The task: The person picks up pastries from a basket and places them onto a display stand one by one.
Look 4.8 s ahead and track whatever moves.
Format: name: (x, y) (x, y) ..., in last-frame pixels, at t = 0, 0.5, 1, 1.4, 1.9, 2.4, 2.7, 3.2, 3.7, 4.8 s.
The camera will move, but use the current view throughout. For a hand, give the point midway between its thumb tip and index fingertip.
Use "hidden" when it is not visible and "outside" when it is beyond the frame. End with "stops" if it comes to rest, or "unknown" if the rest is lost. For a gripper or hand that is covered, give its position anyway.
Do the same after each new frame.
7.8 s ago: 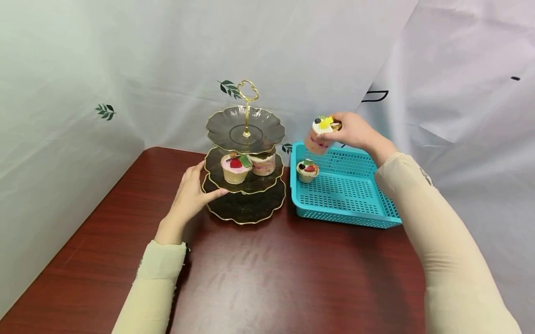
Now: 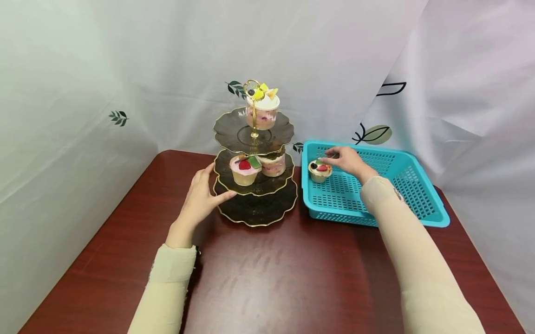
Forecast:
cream tart with strawberry and dark berry: (319, 171) (319, 170) (319, 170) (319, 170) (319, 171) (318, 171) (318, 170) (318, 170) (319, 167) (324, 154)
right hand: (321, 156) (318, 163) (318, 165) (318, 167) (317, 169) (317, 168) (317, 171) (317, 172) (318, 167) (322, 152)

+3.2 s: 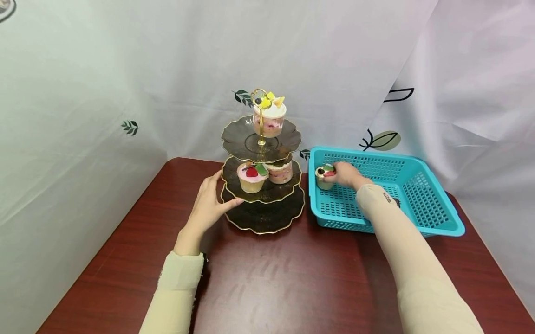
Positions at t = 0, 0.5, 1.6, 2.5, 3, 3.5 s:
cream tart with strawberry and dark berry: (325, 176) (327, 173) (331, 160) (325, 147) (324, 134) (311, 122)
right hand: (324, 178) (325, 173) (330, 158) (324, 145) (325, 134) (311, 119)

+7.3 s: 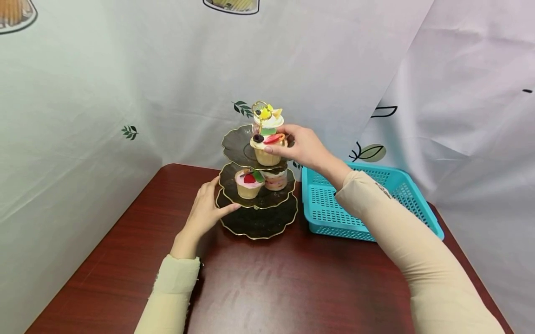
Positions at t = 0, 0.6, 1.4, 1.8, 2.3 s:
right hand: (266, 139) (267, 140) (268, 140) (270, 141) (286, 141)

